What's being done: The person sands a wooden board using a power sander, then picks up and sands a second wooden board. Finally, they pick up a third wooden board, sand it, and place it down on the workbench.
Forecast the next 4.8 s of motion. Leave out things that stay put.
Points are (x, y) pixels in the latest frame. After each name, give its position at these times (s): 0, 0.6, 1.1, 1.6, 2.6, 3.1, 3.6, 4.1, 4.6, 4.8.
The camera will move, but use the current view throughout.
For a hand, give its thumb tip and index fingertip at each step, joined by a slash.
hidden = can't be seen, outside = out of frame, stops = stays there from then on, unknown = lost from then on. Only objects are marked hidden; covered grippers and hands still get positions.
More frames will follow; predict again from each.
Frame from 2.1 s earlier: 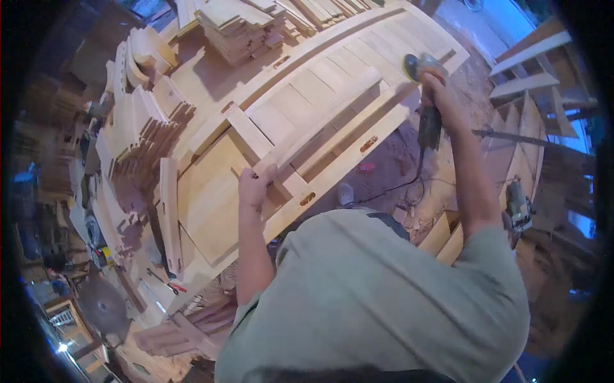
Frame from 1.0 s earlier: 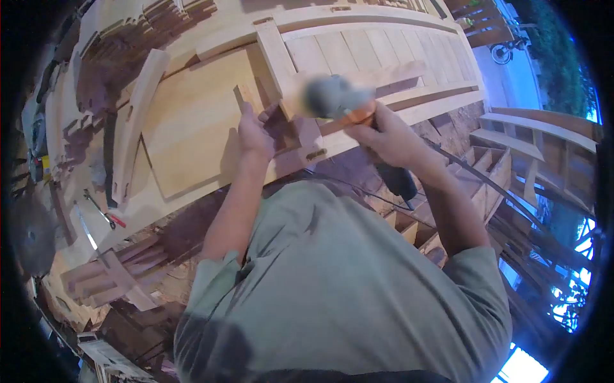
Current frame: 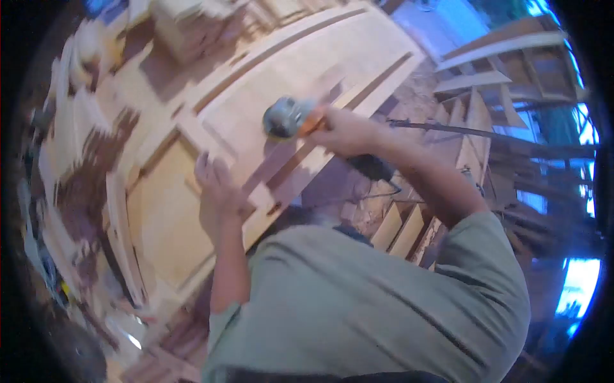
orange and black power sander with yellow disc: (319, 127) (353, 98) (370, 83) (367, 88) (277, 190) (307, 160) (363, 103) (370, 90) (359, 111) (374, 91)
curved wooden board with mortise slots: (280, 137) (292, 124) (291, 119) (284, 124) (281, 133) (284, 130) (282, 136) (286, 121) (277, 128) (281, 120)
left hand: (230, 169)/(212, 158) (222, 161)/(207, 156) (224, 165)/(210, 157) (225, 162)/(214, 159) (193, 190)/(215, 184) (192, 190)/(215, 183) (212, 166)/(214, 171) (211, 165)/(216, 172) (207, 170)/(211, 174) (211, 167)/(212, 173)
right hand: (309, 141)/(306, 131) (339, 100)/(337, 95) (357, 81)/(358, 81) (353, 88)/(354, 88) (273, 205)/(273, 180) (297, 177)/(294, 156) (348, 106)/(348, 101) (355, 87)/(351, 86) (345, 118)/(341, 112) (361, 92)/(358, 89)

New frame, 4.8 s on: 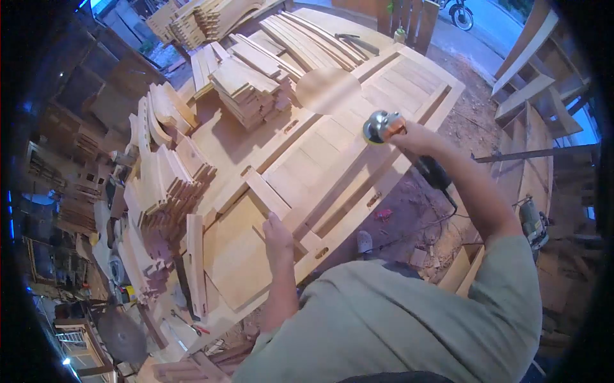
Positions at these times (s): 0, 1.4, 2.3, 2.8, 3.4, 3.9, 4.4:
orange and black power sander with yellow disc: (403, 139) (353, 211) (313, 240) (358, 200) (402, 153) (406, 150) (359, 196)
curved wooden board with mortise slots: (329, 175) (328, 197) (339, 193) (333, 200) (341, 189) (341, 190) (330, 199)
left hand: (270, 214)/(274, 219) (260, 240)/(282, 234) (263, 238)/(282, 232) (272, 225)/(285, 228) (276, 225)/(290, 232) (277, 226)/(290, 234) (269, 230)/(291, 228)
right hand: (390, 142)/(390, 139) (345, 219)/(349, 207) (307, 253)/(314, 234) (349, 209)/(355, 197) (391, 158)/(396, 152) (396, 154)/(400, 153) (349, 204)/(353, 193)

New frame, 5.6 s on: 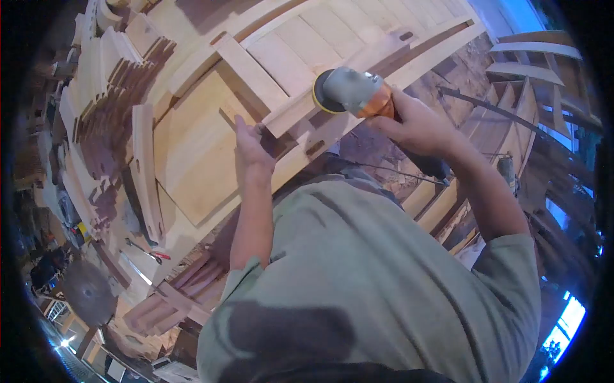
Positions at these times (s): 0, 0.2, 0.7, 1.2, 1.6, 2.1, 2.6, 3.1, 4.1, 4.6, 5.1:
orange and black power sander with yellow disc: (381, 109) (398, 97) (442, 65) (433, 67) (443, 61) (445, 47) (403, 83) (332, 133) (327, 132) (430, 61) (463, 73)
curved wooden board with mortise slots: (338, 83) (338, 82) (336, 79) (338, 77) (337, 77) (343, 74) (334, 82) (340, 78) (337, 83) (340, 77) (340, 71)
left hand: (235, 117)/(267, 119) (253, 105)/(276, 115) (259, 108)/(272, 123) (261, 109)/(274, 117) (260, 116)/(267, 125) (262, 110)/(274, 123) (253, 107)/(265, 117) (227, 127)/(254, 120) (228, 124)/(247, 126) (270, 120)/(266, 110) (268, 118)/(253, 106)
right hand: (374, 123)/(369, 96) (392, 105)/(388, 86) (435, 64)/(431, 61) (425, 66)/(418, 63) (433, 62)/(430, 57) (434, 41)/(433, 47) (393, 90)/(390, 79) (326, 148)/(332, 120) (325, 144)/(330, 120) (419, 63)/(417, 56) (466, 61)/(460, 56)

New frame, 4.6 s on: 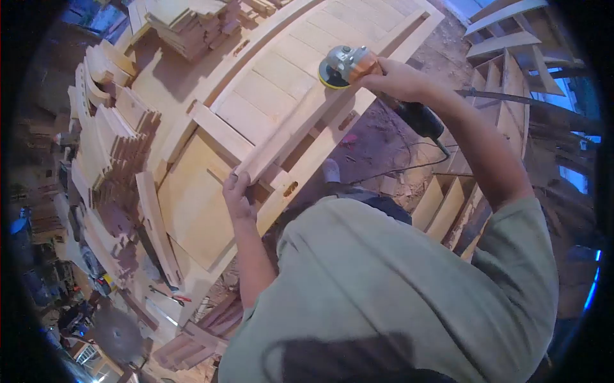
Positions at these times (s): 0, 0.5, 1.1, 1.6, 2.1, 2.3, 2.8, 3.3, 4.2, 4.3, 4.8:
orange and black power sander with yellow disc: (375, 78) (417, 75) (407, 132) (426, 86) (386, 87) (373, 96) (264, 180) (248, 198) (327, 106) (345, 88) (394, 93)
curved wooden board with mortise slots: (300, 119) (301, 112) (270, 6) (211, 140) (226, 153) (226, 154) (249, 126) (229, 144) (251, 129) (255, 124) (231, 148)
left hand: (245, 174)/(243, 164) (243, 172)/(230, 164) (285, 51)/(270, 55) (196, 178)/(200, 169) (190, 211)/(196, 189) (181, 217)/(186, 195) (199, 175)/(203, 170) (198, 187)/(191, 180) (189, 176)/(200, 171) (189, 176)/(201, 172) (160, 213)/(170, 195)
right hand: (361, 84)/(364, 75) (415, 62)/(410, 58) (417, 115)/(403, 111) (415, 82)/(397, 77) (401, 89)/(382, 77) (373, 94)/(362, 88) (264, 196)/(263, 177) (242, 215)/(248, 190) (312, 108)/(321, 103) (331, 86)/(340, 84) (394, 81)/(383, 79)

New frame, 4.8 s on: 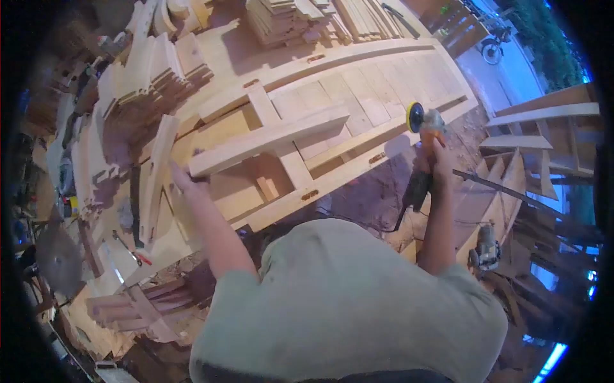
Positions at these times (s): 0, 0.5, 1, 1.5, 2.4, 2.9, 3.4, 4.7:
orange and black power sander with yellow disc: (429, 148) (346, 160) (228, 200) (322, 162) (420, 158) (330, 168) (412, 141) (281, 179)
curved wooden board with mortise slots: (269, 138) (253, 144) (256, 149) (266, 147) (263, 147) (269, 140) (265, 142) (290, 129)
left hand: (169, 165)/(189, 153) (177, 171)/(186, 158) (175, 170)/(188, 165) (177, 171)/(188, 165) (175, 178)/(186, 169) (189, 169)/(196, 161) (179, 176)/(188, 165) (207, 150)/(218, 145)
right hand: (434, 139)/(424, 135) (343, 165)/(342, 149) (223, 216)/(231, 191) (314, 172)/(320, 161) (418, 150)/(413, 147) (324, 174)/(328, 160) (409, 133)/(406, 131) (276, 193)/(283, 173)

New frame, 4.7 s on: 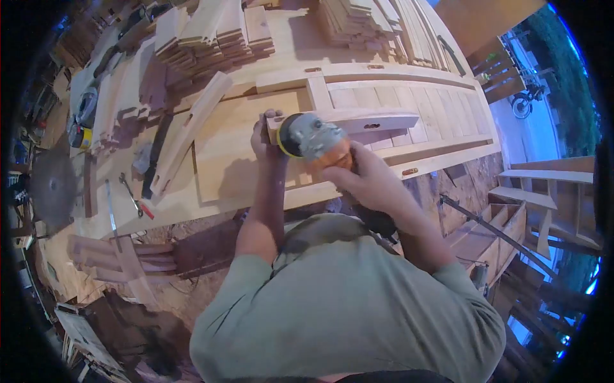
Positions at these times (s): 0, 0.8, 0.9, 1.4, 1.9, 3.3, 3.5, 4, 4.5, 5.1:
orange and black power sander with yellow disc: (336, 161) (447, 150) (446, 155) (435, 163) (336, 162) (451, 172) (452, 180) (431, 173) (448, 173) (388, 165)
curved wooden board with mortise slots: (343, 122) (338, 126) (329, 127) (298, 135) (319, 135) (249, 137) (182, 164) (226, 81) (214, 127) (197, 160)
left hand: (257, 117)/(270, 115) (250, 127)/(257, 123) (235, 131)/(243, 126) (199, 150)/(212, 136) (216, 138)/(236, 127) (165, 139)/(161, 139) (79, 165)/(88, 161) (256, 128)/(241, 121) (211, 166)/(195, 167) (357, 203)/(345, 198)
right hand: (331, 172)/(337, 157) (446, 136)/(440, 142) (447, 141)/(440, 147) (439, 152)/(431, 153) (330, 174)/(332, 154) (457, 163)/(449, 163) (453, 174)/(450, 170) (430, 165)/(429, 159) (458, 168)/(448, 159) (400, 157)/(384, 149)

